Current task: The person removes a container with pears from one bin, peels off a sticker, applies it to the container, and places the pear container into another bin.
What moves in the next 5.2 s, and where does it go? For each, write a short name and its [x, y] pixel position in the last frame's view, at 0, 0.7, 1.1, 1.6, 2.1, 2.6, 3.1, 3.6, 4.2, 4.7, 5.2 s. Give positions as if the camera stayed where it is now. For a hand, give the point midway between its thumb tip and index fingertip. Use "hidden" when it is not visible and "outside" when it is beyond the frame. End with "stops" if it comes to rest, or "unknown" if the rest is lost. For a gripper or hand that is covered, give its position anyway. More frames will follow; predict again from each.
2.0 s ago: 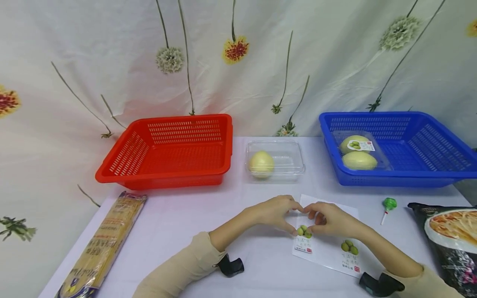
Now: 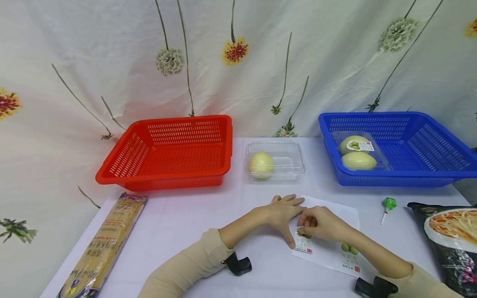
pear picture sticker: [303, 239] [302, 184] [286, 154] [277, 150] [275, 150] [275, 151] [274, 153] stops
left hand: [292, 226] [289, 213] [265, 149] [260, 150] [263, 156] [263, 158] [262, 154] [262, 153] [259, 152] [254, 148] [241, 144]
right hand: [290, 229] [303, 179] [288, 152] [274, 141] [266, 138] [267, 141] [267, 143] [265, 151] [264, 153] [268, 161] [289, 175]

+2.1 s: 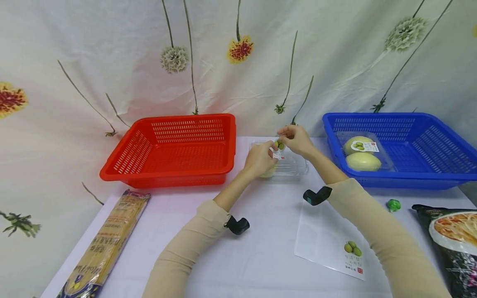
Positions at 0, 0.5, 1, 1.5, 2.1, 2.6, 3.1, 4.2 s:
left hand: [267, 155] [266, 157] [265, 153] [265, 153] [262, 151] [257, 147] [244, 143] [256, 157]
right hand: [270, 138] [270, 140] [271, 142] [269, 150] [267, 152] [271, 160] [292, 175] [294, 161]

